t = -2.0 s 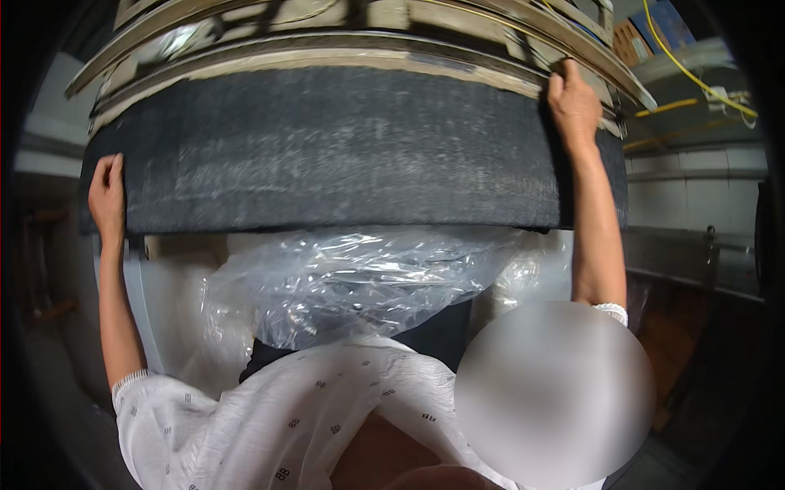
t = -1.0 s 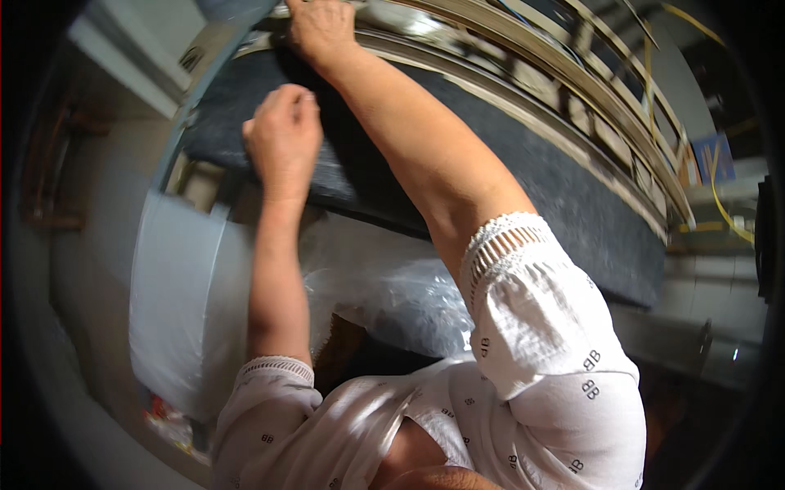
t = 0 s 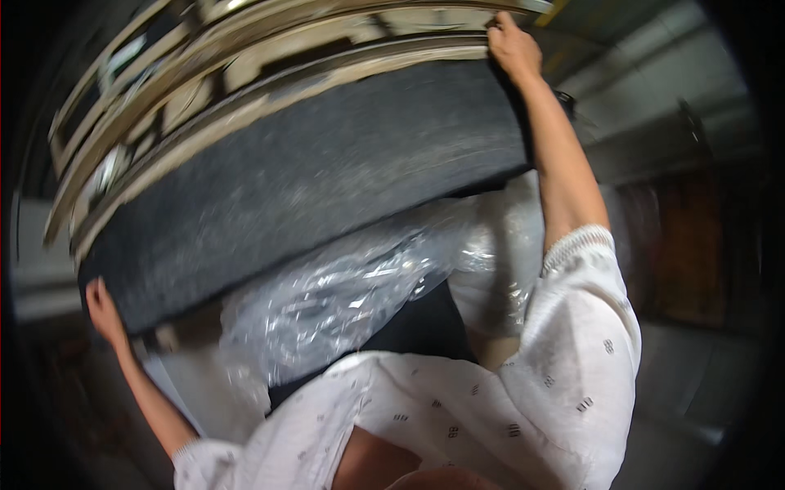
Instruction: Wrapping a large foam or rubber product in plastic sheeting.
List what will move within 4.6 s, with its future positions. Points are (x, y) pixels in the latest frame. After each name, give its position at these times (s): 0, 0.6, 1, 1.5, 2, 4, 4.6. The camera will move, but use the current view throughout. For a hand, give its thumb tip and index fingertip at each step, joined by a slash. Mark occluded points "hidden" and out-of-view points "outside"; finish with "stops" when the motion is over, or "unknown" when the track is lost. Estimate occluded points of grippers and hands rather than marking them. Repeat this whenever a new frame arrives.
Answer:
large clear plastic sheet: (337, 294) (337, 294) (337, 294) (337, 294) (337, 294) (302, 262) (336, 266)
small yellow block: (495, 23) (112, 169) (182, 110) (360, 38) hidden hidden hidden
left hand: (98, 282)/(96, 281) (106, 269)/(106, 275) (105, 267)/(103, 268) (101, 273)/(101, 277) (96, 265)/(93, 266) (166, 369)/(163, 358) (286, 310)/(283, 295)
right hand: (498, 28)/(500, 23) (113, 183)/(112, 179) (75, 220)/(75, 218) (370, 42)/(376, 37) (458, 101)/(461, 84) (421, 266)/(419, 253) (391, 291)/(408, 287)

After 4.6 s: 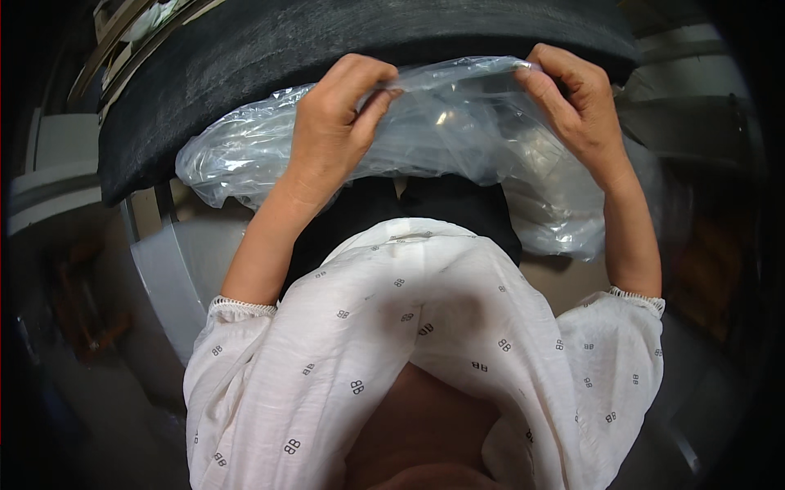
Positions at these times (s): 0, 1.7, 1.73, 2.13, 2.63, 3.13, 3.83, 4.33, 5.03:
large clear plastic sheet: (399, 135) (453, 131) (446, 109) (416, 103) (373, 100) (369, 77) (396, 72) (444, 138) (396, 107)
left hand: (389, 95)/(392, 73) (103, 163)/(107, 160) (107, 156)/(110, 154) (103, 171)/(107, 172) (127, 93)/(127, 93) (126, 89)/(129, 88) (123, 94)/(122, 91) (144, 96)/(145, 94) (121, 159)/(120, 160)
right hand: (522, 76)/(534, 83) (708, 90)/(704, 86) unknown

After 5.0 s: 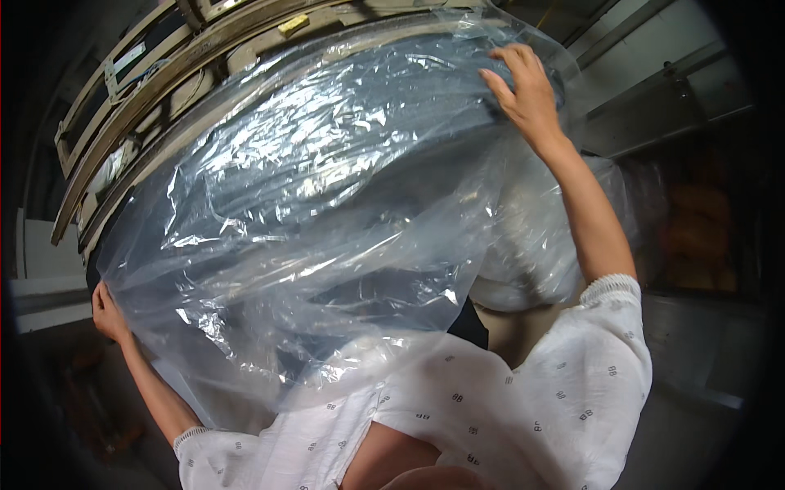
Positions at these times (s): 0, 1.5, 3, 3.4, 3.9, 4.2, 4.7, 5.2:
large clear plastic sheet: (331, 214) (325, 223) (308, 216) (309, 214) (298, 209) (322, 220) (393, 194) (354, 236)
left hand: (100, 286)/(99, 285) (85, 318)/(85, 312) (86, 225)/(87, 225) (83, 242)/(84, 247) (78, 249)/(81, 247) (75, 309)/(70, 303) (245, 144)/(236, 147) (135, 266)/(134, 270)
right hand: (483, 79)/(498, 55) (446, 43)/(452, 35) (466, 16)/(471, 19) (470, 13)/(489, 17) (488, 12)/(493, 18) (493, 97)/(491, 76) (515, 82)/(524, 61) (450, 103)/(465, 89)

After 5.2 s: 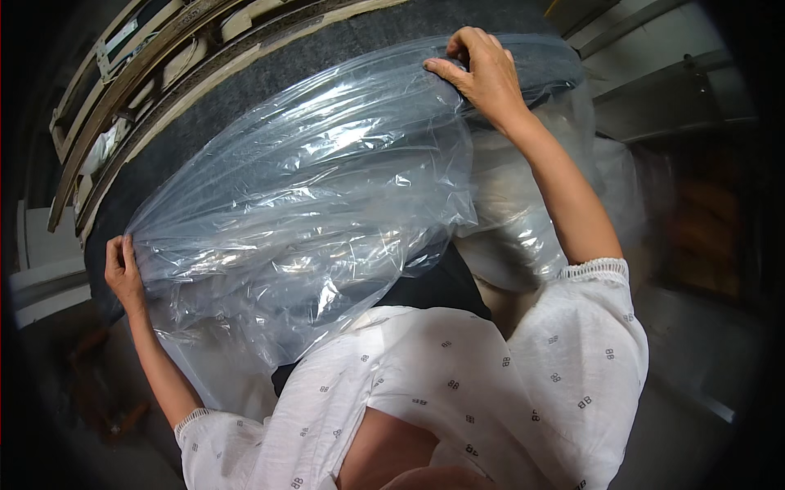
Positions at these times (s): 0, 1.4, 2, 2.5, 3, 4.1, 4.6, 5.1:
large clear plastic sheet: (331, 202) (317, 204) (288, 191) (293, 176) (294, 174) (375, 217) (401, 186) (367, 200)
left hand: (127, 240)/(126, 244) (132, 320)/(130, 319) (105, 206)/(107, 201) (112, 158)/(112, 167) (106, 174)/(107, 184) (293, 118)/(308, 83) (415, 76)/(419, 66) (143, 133)/(143, 125)
right hand: (436, 66)/(454, 52) (404, 30)/(416, 25) outside outside outside (421, 104)/(429, 75) (486, 78)/(483, 63) (507, 202)/(512, 186)

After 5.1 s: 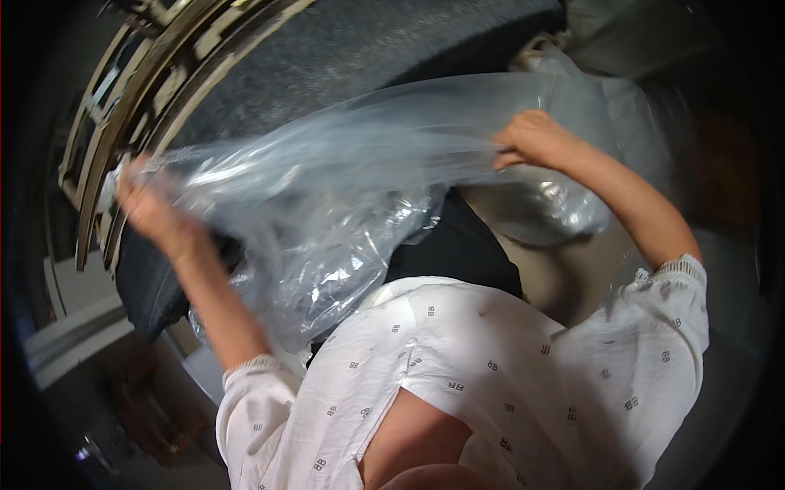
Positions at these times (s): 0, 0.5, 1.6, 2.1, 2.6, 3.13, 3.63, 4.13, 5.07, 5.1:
large clear plastic sheet: (350, 184) (374, 145) (304, 187) (304, 199) (337, 217) (313, 258) (336, 203) (345, 211) (331, 153) (331, 151)
left hand: (138, 170)/(138, 163) (123, 313)/(124, 314) (122, 297)/(123, 296) (112, 281)/(114, 277) (113, 301)/(112, 299) (111, 292)/(111, 291) (112, 288)/(116, 284) (111, 288)/(113, 286) (130, 325)/(128, 324) (131, 324)/(129, 323)

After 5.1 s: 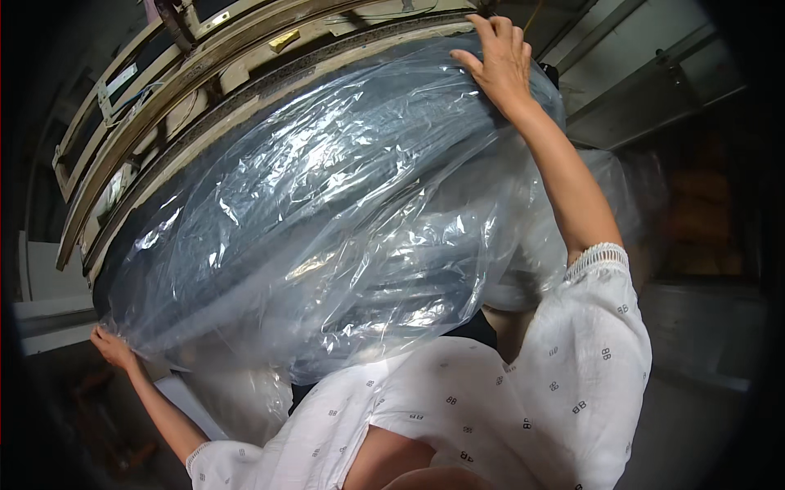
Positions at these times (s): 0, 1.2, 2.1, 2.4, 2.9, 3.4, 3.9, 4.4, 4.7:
large clear plastic sheet: (337, 214) (293, 236) (279, 236) (276, 241) (230, 272) (238, 289) (253, 268) (371, 222) (375, 212)
left hand: (97, 329)/(95, 327) (88, 313)/(90, 310) (90, 260)/(90, 263) (91, 265)/(94, 269) (74, 323)/(78, 312) (95, 349)/(92, 342) (75, 327)/(74, 321) (174, 180)/(168, 163) (193, 155)/(187, 152)
right hand: (462, 45)/(476, 24) outside (488, 8)/(502, 12) (497, 1)/(498, 8) (546, 62)/(545, 59) (539, 83)/(545, 72) (488, 89)/(485, 68) (578, 199)/(576, 189) (537, 200)/(541, 184)

